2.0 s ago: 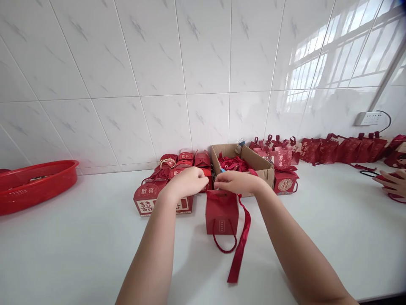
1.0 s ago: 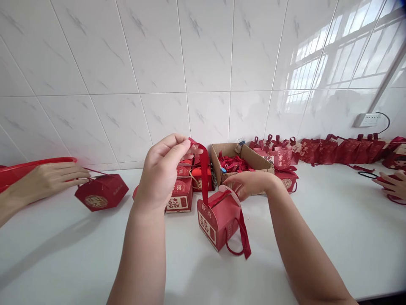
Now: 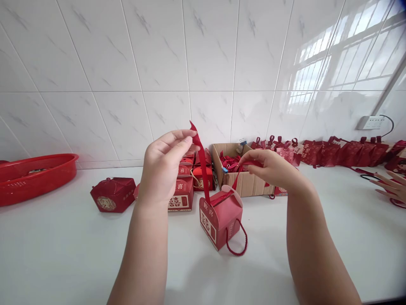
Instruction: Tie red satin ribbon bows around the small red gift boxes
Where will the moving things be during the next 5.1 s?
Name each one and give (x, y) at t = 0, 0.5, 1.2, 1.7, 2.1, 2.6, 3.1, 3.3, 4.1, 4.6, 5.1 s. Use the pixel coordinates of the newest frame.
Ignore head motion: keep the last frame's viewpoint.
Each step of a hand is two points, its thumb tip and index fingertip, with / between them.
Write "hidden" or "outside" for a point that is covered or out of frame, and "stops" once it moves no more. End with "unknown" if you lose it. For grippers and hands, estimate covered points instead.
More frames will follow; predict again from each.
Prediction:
small red gift box with cord handle: (221, 219) (223, 222) (226, 220) (220, 225) (226, 230) (224, 231) (229, 229) (229, 226) (232, 228) stops
red satin ribbon: (220, 199) (220, 200) (224, 198) (219, 202) (224, 207) (223, 207) (228, 206) (228, 204) (231, 205) stops
left hand: (193, 139)/(196, 136) (199, 145)/(200, 134) (195, 144)/(194, 130) (193, 143)/(192, 128) (196, 143)/(196, 137) (203, 141)/(203, 129) (205, 142)/(204, 127) (205, 141)/(203, 126) (214, 145)/(212, 131) (216, 145)/(214, 131) (225, 148)/(221, 134)
right hand: (248, 167)/(240, 168) (249, 156)/(240, 155) (253, 144)/(253, 146) (258, 138)/(258, 144) (251, 140)/(256, 143) (255, 137)/(258, 141) (260, 136)/(261, 136) (263, 134)/(266, 133) (260, 135)/(264, 136) (260, 135)/(264, 136) (249, 140)/(249, 140)

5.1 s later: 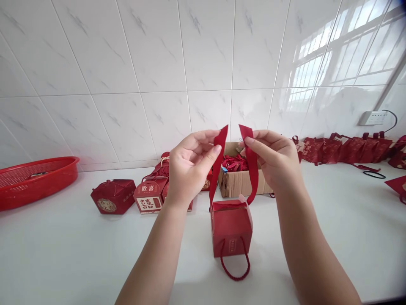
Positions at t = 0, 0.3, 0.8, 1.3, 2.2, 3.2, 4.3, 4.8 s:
small red gift box with cord handle: (232, 229) (232, 229) (232, 229) (232, 229) (232, 229) (232, 229) (236, 250) (238, 263)
left hand: (222, 149)/(218, 135) (230, 154)/(210, 133) (228, 156)/(213, 135) (221, 148)/(217, 151) (225, 154)/(226, 167) (225, 169)/(229, 167) (177, 209)/(181, 207) (204, 213)/(206, 217)
right hand: (247, 140)/(247, 140) (234, 151)/(225, 145) (231, 156)/(222, 160) (228, 151)/(228, 165) (235, 172)/(229, 176) (231, 169)/(239, 179) (286, 206)/(287, 211) (277, 208)/(274, 210)

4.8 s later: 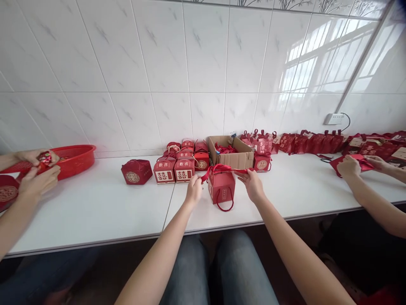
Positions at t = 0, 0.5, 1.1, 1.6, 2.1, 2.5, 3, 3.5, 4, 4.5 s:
small red gift box with cord handle: (221, 187) (223, 190) (223, 189) (221, 191) (220, 190) (221, 192) (222, 195) (232, 199) (215, 191) (214, 195)
red satin ribbon: (221, 169) (223, 170) (222, 170) (221, 177) (219, 175) (220, 175) (221, 175) (229, 176) (216, 173) (214, 180)
left hand: (203, 175)/(204, 178) (219, 179)/(216, 171) (195, 162)/(198, 164) (182, 183)/(180, 182) (179, 168)/(174, 170) (205, 123)/(203, 130) (230, 113)/(224, 121) (225, 109)/(221, 115) (166, 150)/(166, 154) (163, 172)/(164, 172)
right hand: (245, 168)/(245, 171) (242, 169)/(241, 170) (250, 168)/(248, 169) (265, 183)/(263, 185) (262, 170)/(265, 171) (234, 128)/(235, 130) (230, 121)/(228, 123) (237, 115)/(235, 116) (266, 147)/(269, 147) (265, 174)/(263, 177)

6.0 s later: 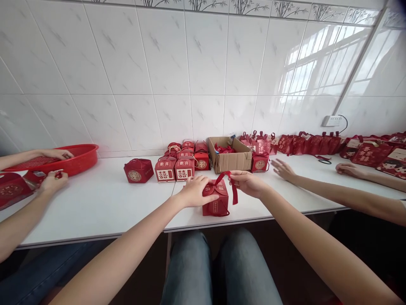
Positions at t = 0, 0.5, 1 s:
left hand: (219, 193)/(215, 184) (219, 171)/(219, 175) (209, 185)/(201, 184)
right hand: (230, 178)/(227, 177) (218, 180)/(218, 177) (215, 184)/(214, 185)

